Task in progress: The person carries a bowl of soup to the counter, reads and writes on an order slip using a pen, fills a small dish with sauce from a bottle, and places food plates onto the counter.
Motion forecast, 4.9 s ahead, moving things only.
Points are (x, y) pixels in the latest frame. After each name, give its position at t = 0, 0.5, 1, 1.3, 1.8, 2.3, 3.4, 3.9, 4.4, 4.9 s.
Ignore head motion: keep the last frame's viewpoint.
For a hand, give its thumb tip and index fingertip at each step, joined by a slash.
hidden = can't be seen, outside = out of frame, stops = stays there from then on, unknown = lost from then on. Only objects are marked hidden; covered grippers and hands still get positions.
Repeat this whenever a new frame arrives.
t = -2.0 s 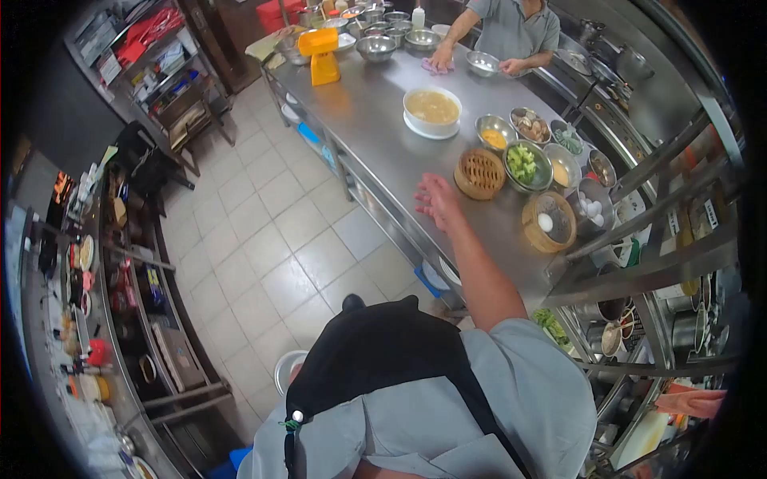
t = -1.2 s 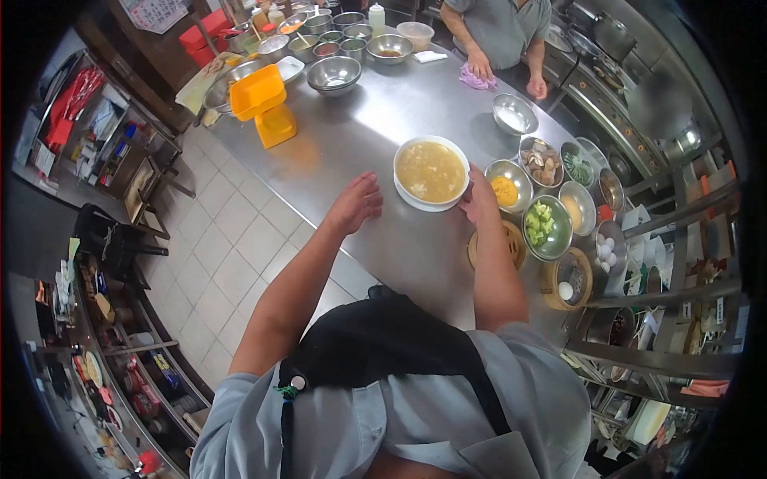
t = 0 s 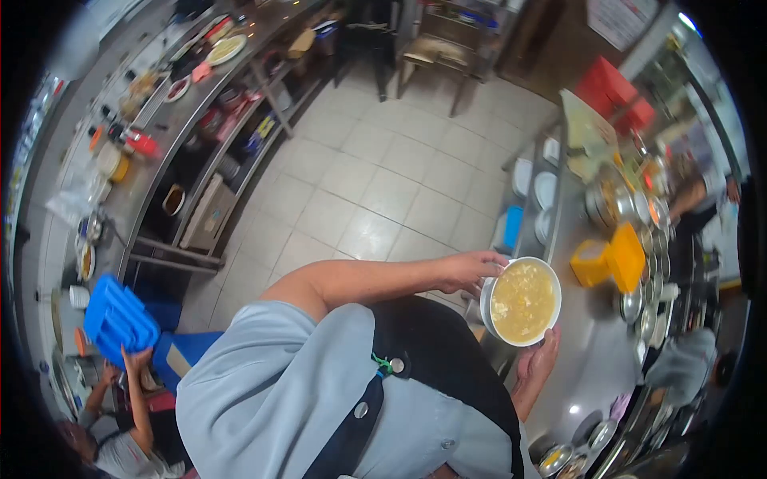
white bowl of soup with saucer: (524, 301) (400, 135) (316, 71) (264, 65) (210, 75) (201, 77) stops
squeeze bottle of brown sauce: hidden hidden hidden (153, 81) (153, 81) (153, 81) (152, 78) (194, 38) (199, 58) (204, 54)
left hand: (506, 269)/(512, 267) (350, 111)/(360, 115) (280, 72)/(285, 74) (235, 69)/(239, 71) (187, 81)/(191, 85) (180, 85)/(185, 88) (150, 142)/(141, 155) stops
right hand: (553, 330)/(555, 316) (437, 131)/(436, 127) (340, 51)/(338, 54) (283, 43)/(279, 47) (224, 55)/(224, 59) (214, 58)/(215, 62) (149, 81)/(151, 75) (186, 36)/(183, 42) (204, 50)/(197, 55) (208, 47)/(202, 50)

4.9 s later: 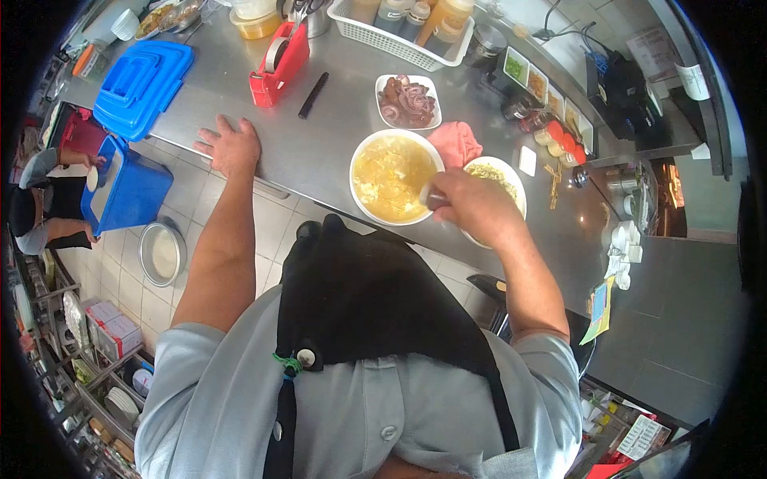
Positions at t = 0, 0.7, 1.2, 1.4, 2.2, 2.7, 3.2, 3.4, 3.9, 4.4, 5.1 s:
white bowl of soup with saucer: (395, 176) (395, 176) (395, 176) (395, 176) (395, 176) (398, 179) (395, 178) (391, 182) (446, 226) (564, 304) (607, 274)
squeeze bottle of brown sauce: (436, 196) (446, 192) (426, 14) (413, 19) (419, 26) stops
right hand: (445, 218)/(445, 196) (445, 205)/(448, 171) (414, 12)/outside (403, 15)/(422, 3) (515, 243)/(510, 243) (441, 197)/(440, 184) (435, 193)/(442, 168) (436, 201)/(437, 174) (489, 246)/(492, 210) (568, 309)/(570, 287) (594, 278)/(593, 268)

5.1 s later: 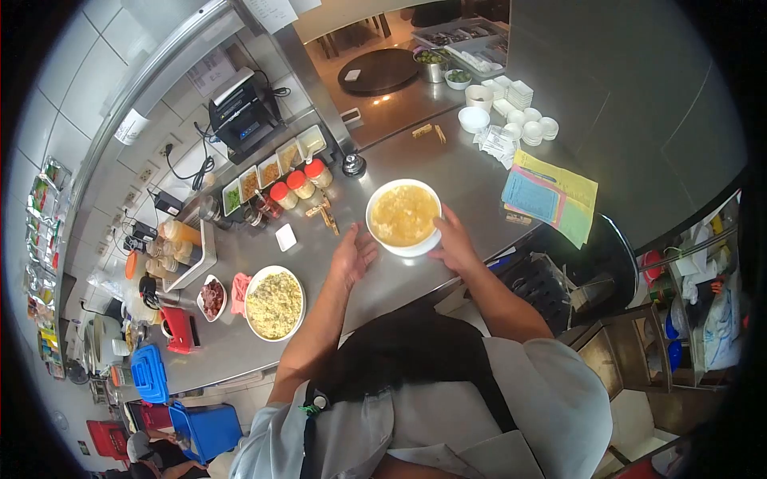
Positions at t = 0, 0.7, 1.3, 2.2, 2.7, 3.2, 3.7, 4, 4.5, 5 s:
white bowl of soup with saucer: (404, 216) (389, 132) (378, 109) (358, 104) stops
white printed order slip: (131, 127) (131, 127) (131, 127) (131, 127) (131, 127) (167, 173) (171, 160) (191, 81) (186, 76) hidden
left hand: (356, 229)/(367, 227) (309, 326)/(321, 320) (289, 362)/(300, 362) (231, 367)/(247, 375) stops
right hand: (434, 220)/(439, 206) (408, 145)/(422, 139) (403, 119)/(417, 116) (387, 185)/(389, 172) (165, 145)/(173, 119) (184, 171)/(188, 154) (194, 156)/(195, 133) (205, 79)/(213, 53) (187, 72)/(197, 53) (292, 283)/(297, 285)

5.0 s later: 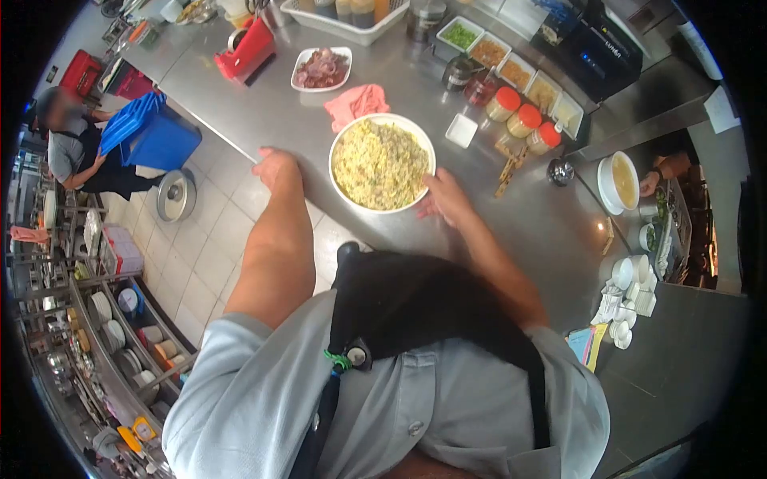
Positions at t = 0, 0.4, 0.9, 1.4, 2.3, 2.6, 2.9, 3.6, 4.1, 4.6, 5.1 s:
round white plate of fried rice: (382, 163) (443, 198) (568, 247) (589, 228) (589, 228) (589, 228) (589, 228) (590, 230) (600, 216) (609, 196) (609, 196)
square white dish of meat and onions: (321, 69) (321, 69) (321, 69) (321, 69) (331, 75) (417, 129) (506, 205) (531, 226) (531, 226) (531, 226) (480, 214)
right hand: (424, 176)/(419, 177) (484, 221)/(480, 215) (569, 281)/(561, 276) (439, 161)/(433, 160) (360, 87)/(356, 84) (453, 153)/(445, 144) (526, 236)/(523, 227) (578, 256)/(571, 248) (590, 239)/(584, 233) (578, 221)/(570, 216) (519, 210)/(509, 200)

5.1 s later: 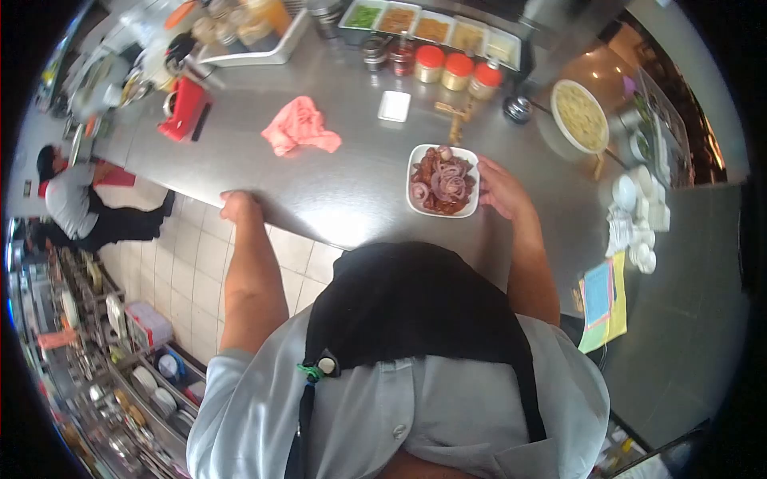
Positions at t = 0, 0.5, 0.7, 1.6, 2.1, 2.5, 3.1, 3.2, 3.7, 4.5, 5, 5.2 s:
square white dish of meat and onions: (443, 181) (301, 181) (293, 178) (295, 179) (300, 177) (305, 176) (435, 185) (467, 188) (544, 161) (544, 161) (563, 152) (572, 148)
left hand: (222, 194)/(230, 210) (263, 201)/(268, 192) (254, 207)/(271, 195) (257, 204)/(274, 193) (284, 209)/(266, 191) (285, 211)/(269, 192) (415, 219)/(410, 176) (442, 221)/(439, 183) (411, 208)/(416, 200) (412, 203)/(416, 195) (405, 199)/(410, 194) (357, 167)/(356, 164)
right hand: (477, 163)/(467, 156) (331, 134)/(327, 127) (323, 137)/(323, 132) (318, 152)/(326, 152) (316, 104)/(324, 109) (321, 112)/(323, 104) (461, 216)/(458, 210) (493, 221)/(489, 213) (583, 176)/(579, 174) (581, 146)/(577, 149) (581, 178)/(570, 175) (584, 187)/(578, 185)

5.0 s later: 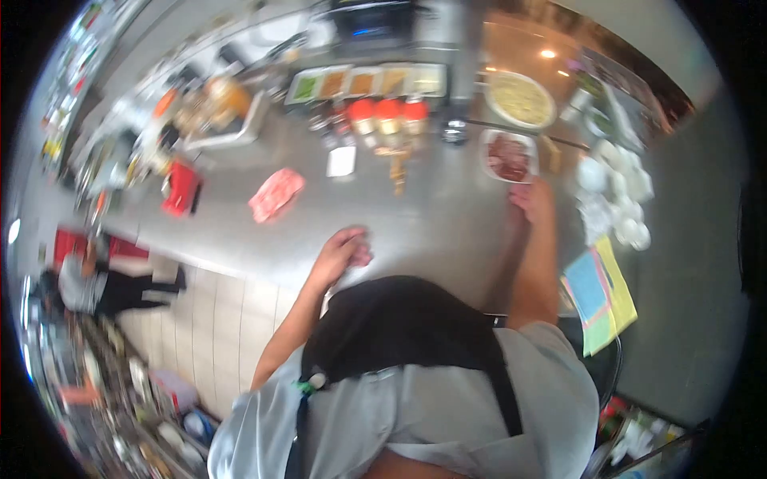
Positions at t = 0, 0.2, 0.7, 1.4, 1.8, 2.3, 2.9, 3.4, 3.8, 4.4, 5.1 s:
pink cloth: (276, 194) (276, 194) (306, 216) (223, 199) (228, 198) (236, 196) stops
white printed order slip: hidden hidden outside outside outside (334, 103) (310, 231) stops
black marker pen: (195, 198) (195, 198) (195, 198) (195, 198) (195, 198) (195, 198) (195, 198) (195, 198) (198, 199) (292, 227) (330, 228)
left hand: (356, 238)/(362, 233) (314, 219)/(315, 217) (313, 225)/(308, 216) (233, 201)/(230, 198) (281, 5)/outside (307, 124)/(314, 131) (305, 236)/(300, 247) (258, 234)/(259, 233) (192, 210)/(188, 208) (266, 238)/(272, 235) (262, 218)/(270, 218)
right hand: (535, 176)/(525, 177) (539, 183)/(535, 184) (498, 221)/(501, 218) (432, 261)/(445, 244) (426, 263)/(442, 248) (426, 263)/(440, 246) (327, 244)/(322, 230) (309, 241)/(309, 231) (327, 232)/(329, 218) (283, 223)/(282, 225) (329, 226)/(323, 219)

